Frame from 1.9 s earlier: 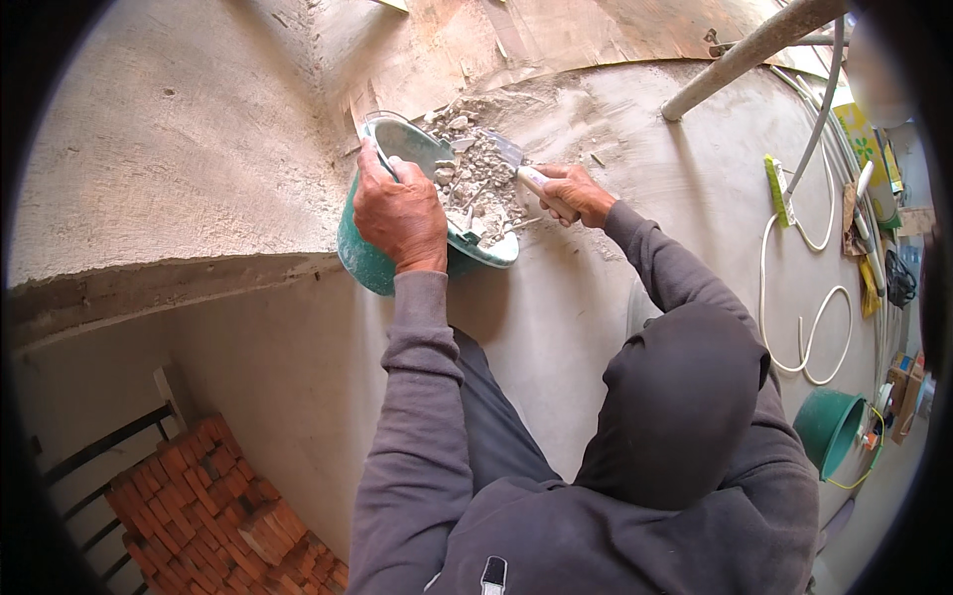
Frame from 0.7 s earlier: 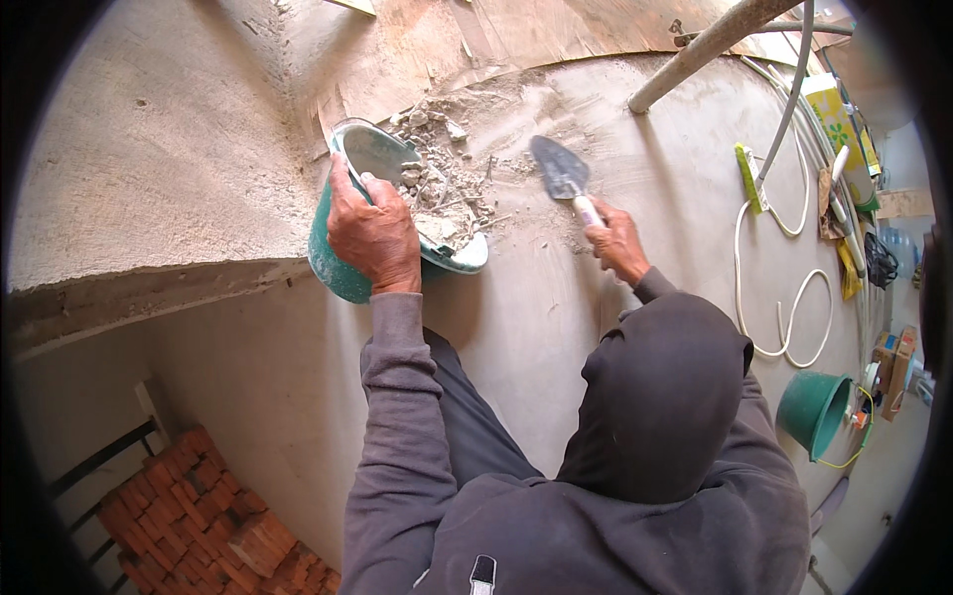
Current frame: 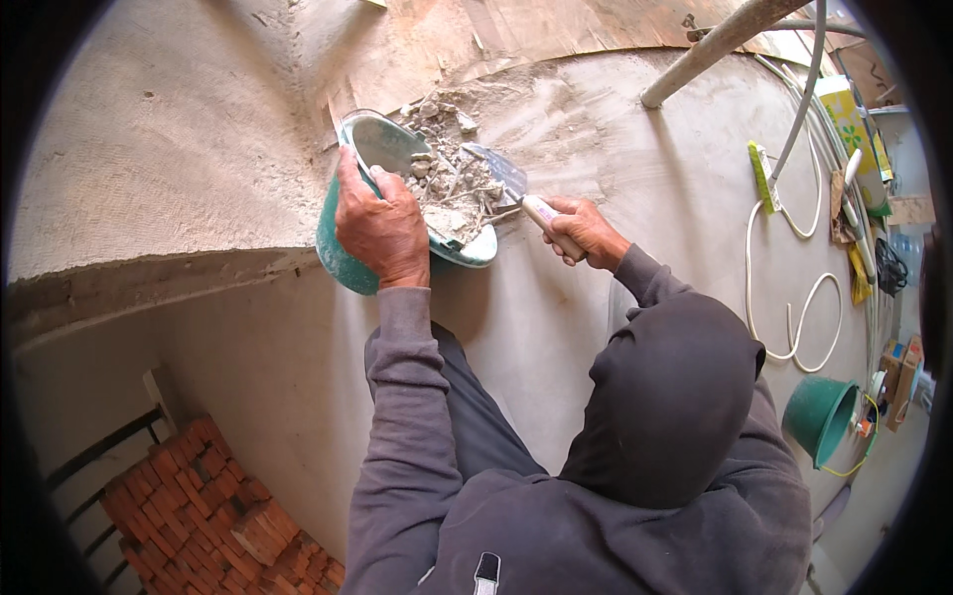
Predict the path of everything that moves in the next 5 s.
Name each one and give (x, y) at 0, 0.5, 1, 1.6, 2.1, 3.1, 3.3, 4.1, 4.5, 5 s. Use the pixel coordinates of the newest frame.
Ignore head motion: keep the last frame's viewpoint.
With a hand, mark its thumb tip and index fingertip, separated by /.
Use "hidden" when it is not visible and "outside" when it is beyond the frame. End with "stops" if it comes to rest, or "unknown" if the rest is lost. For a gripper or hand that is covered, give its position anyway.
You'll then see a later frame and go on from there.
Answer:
green plastic bucket: (402, 202) (406, 205) (405, 217) (398, 236) (389, 248) (389, 271) (389, 273) stops
metal trowel with pale handle: (512, 186) (505, 170) (566, 200) (550, 276) (517, 191) (484, 144) (450, 178) (461, 202) (434, 154) (418, 141)
left hand: (374, 172)/(346, 150) (388, 188)/(344, 161) (357, 227)/(327, 196) (324, 273)/(300, 243) (317, 296)/(306, 272) (339, 335)/(334, 319) (337, 334)/(337, 323) (329, 338)/(329, 327) stops
right hand: (553, 230)/(533, 202) (561, 230)/(541, 187) (605, 260)/(591, 242) (611, 284)/(593, 264) (565, 192)/(550, 188) (548, 164)/(532, 134) (545, 183)/(507, 158) (468, 214)/(456, 213) (457, 178)/(452, 176) (442, 162)/(438, 159)

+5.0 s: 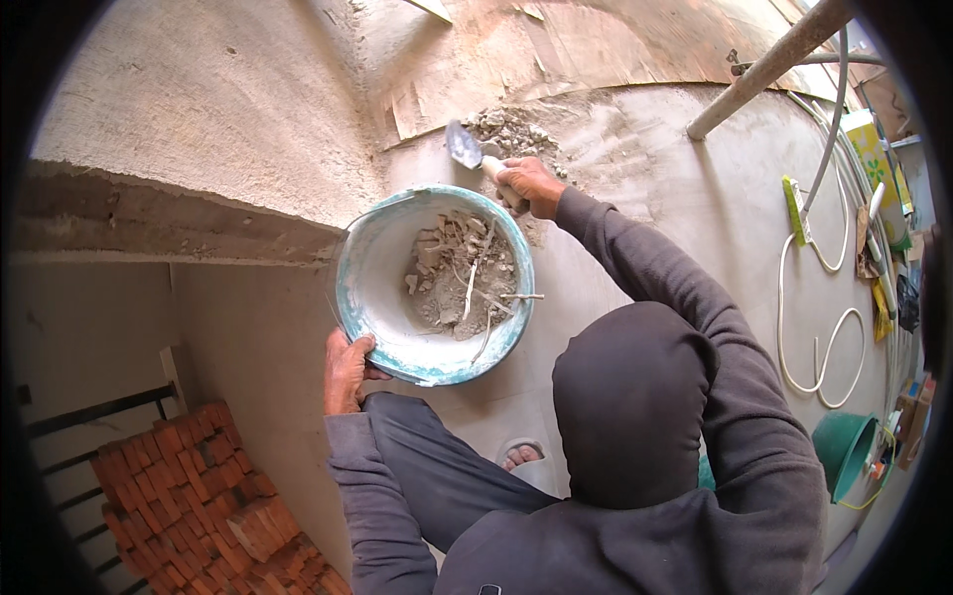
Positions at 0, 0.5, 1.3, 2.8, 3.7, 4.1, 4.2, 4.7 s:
metal trowel with pale handle: (475, 155) (521, 164) (570, 216) (531, 169) (556, 244) (549, 162) (545, 150) (555, 140)
right hand: (497, 177)/(492, 175) (555, 197)/(547, 189) (626, 233)/(617, 228) (622, 187)/(599, 158) (603, 247)/(595, 236) (592, 163)/(588, 157) (584, 149)/(583, 143) (600, 155)/(592, 136)

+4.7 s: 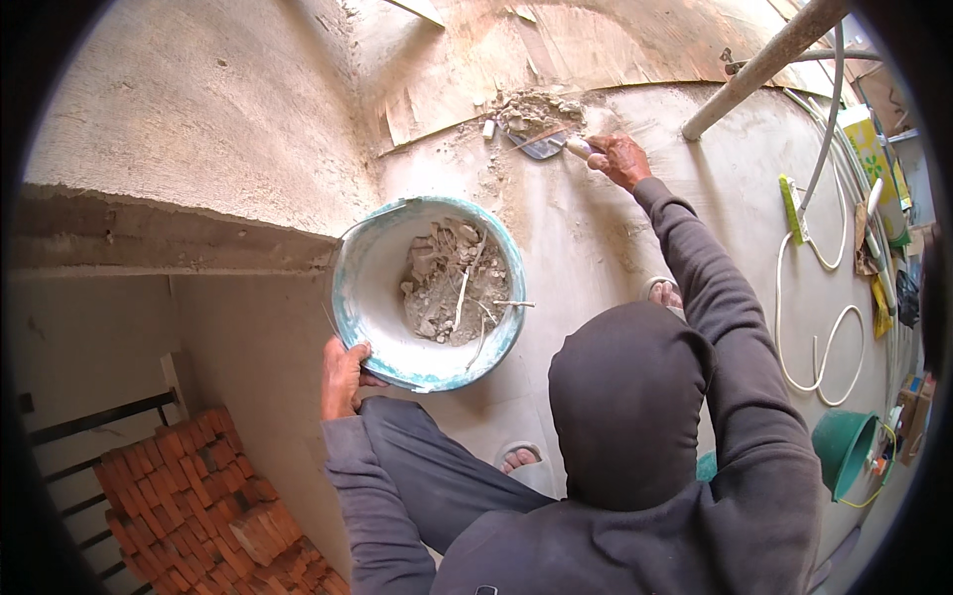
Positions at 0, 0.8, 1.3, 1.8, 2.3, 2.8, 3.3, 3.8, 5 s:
metal trowel with pale handle: (551, 143) (482, 152) (607, 99) (586, 86) (546, 113) (516, 108) (642, 108) (586, 123) (553, 153)
right hand: (596, 157)/(588, 139) (586, 157)/(579, 147) (638, 136)/(635, 118) (619, 129)/(613, 107) (600, 135)/(583, 116) (573, 127)/(547, 109) (670, 147)/(663, 124) (625, 160)/(614, 135) (569, 183)/(563, 169)

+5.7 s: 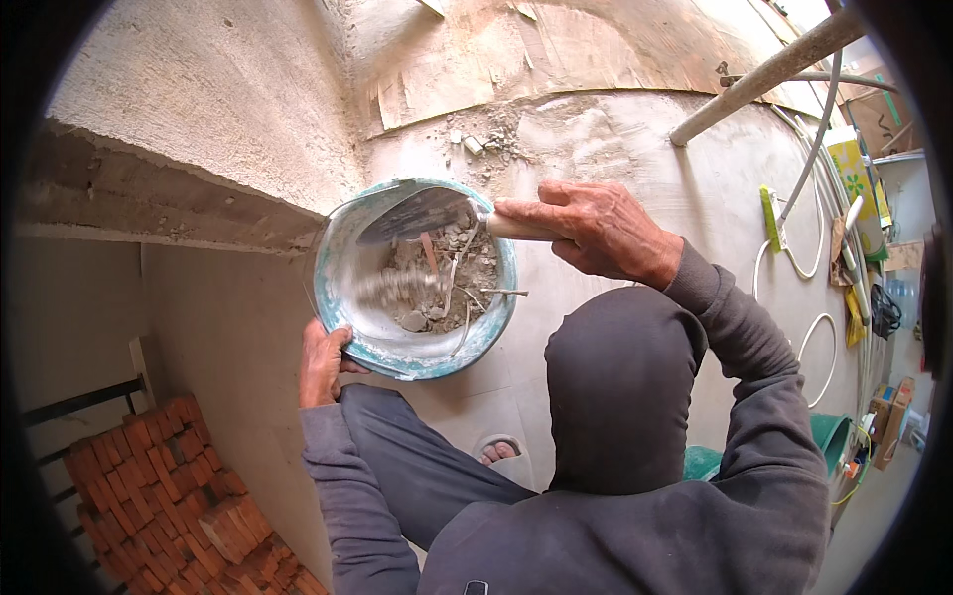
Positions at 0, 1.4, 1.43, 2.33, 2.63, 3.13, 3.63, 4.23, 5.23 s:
metal trowel with pale handle: (454, 217) (638, 220) (645, 215) (616, 189) (654, 151) (569, 136) (584, 160) (610, 322) (562, 249)
right hand: (562, 225)/(511, 197) (668, 274)/(670, 267) (667, 269)/(670, 262) (643, 234)/(642, 207) (655, 182)/(660, 179) (605, 161)/(598, 141) (634, 215)/(622, 209) (664, 292)/(648, 285) (615, 261)/(604, 246)

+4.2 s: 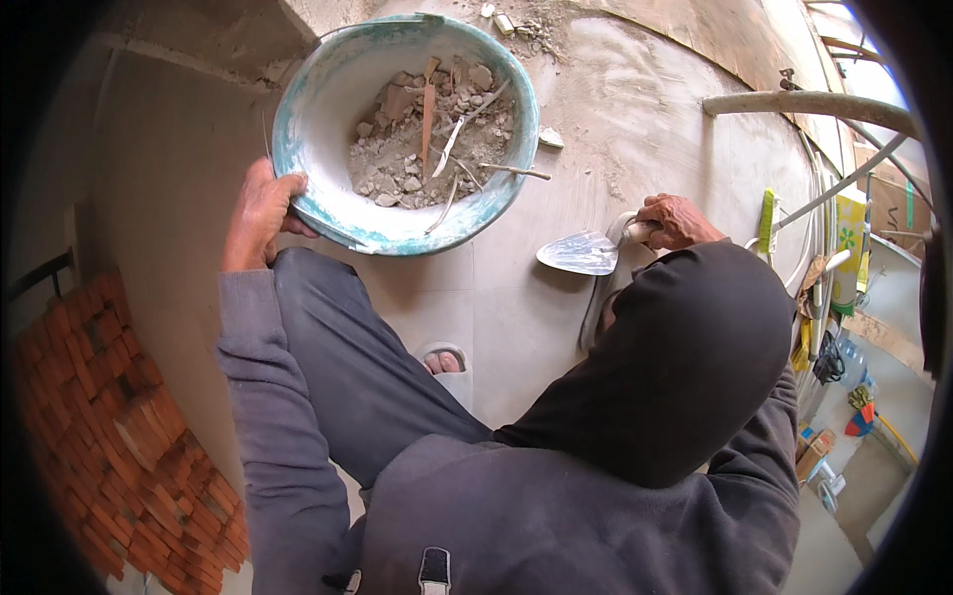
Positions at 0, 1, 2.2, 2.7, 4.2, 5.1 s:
green plastic bucket: (405, 135) (401, 137) (410, 182) stops
metal trowel with pale handle: (593, 250) (571, 153) (556, 37) (573, 34) (490, 81) (552, 22)
right hand: (659, 238)/(643, 225) (626, 185)/(615, 167) (597, 59)/(598, 59) (604, 55)/(604, 52) (528, 89)/(532, 86) (576, 38)/(581, 41)

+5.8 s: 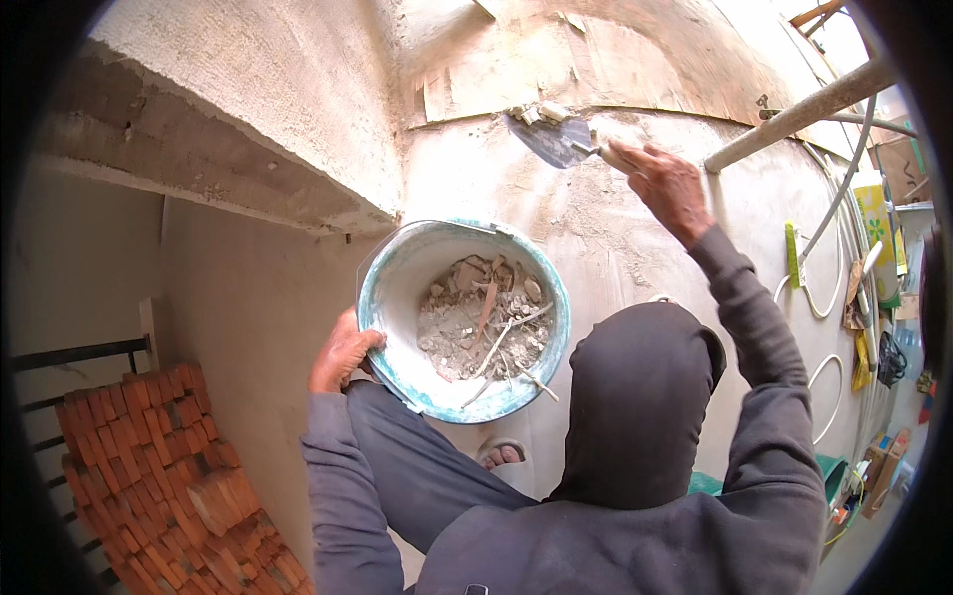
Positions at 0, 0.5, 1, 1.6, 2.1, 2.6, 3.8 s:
metal trowel with pale handle: (570, 144) (537, 170) (635, 149) (590, 141) (595, 138) (609, 112) (611, 114)
right hand: (638, 174)/(614, 142) (637, 198)/(628, 176) (665, 183)/(663, 172) (601, 164)/(606, 170) (607, 149)/(618, 168) (648, 150)/(646, 141) (660, 152)/(642, 126)

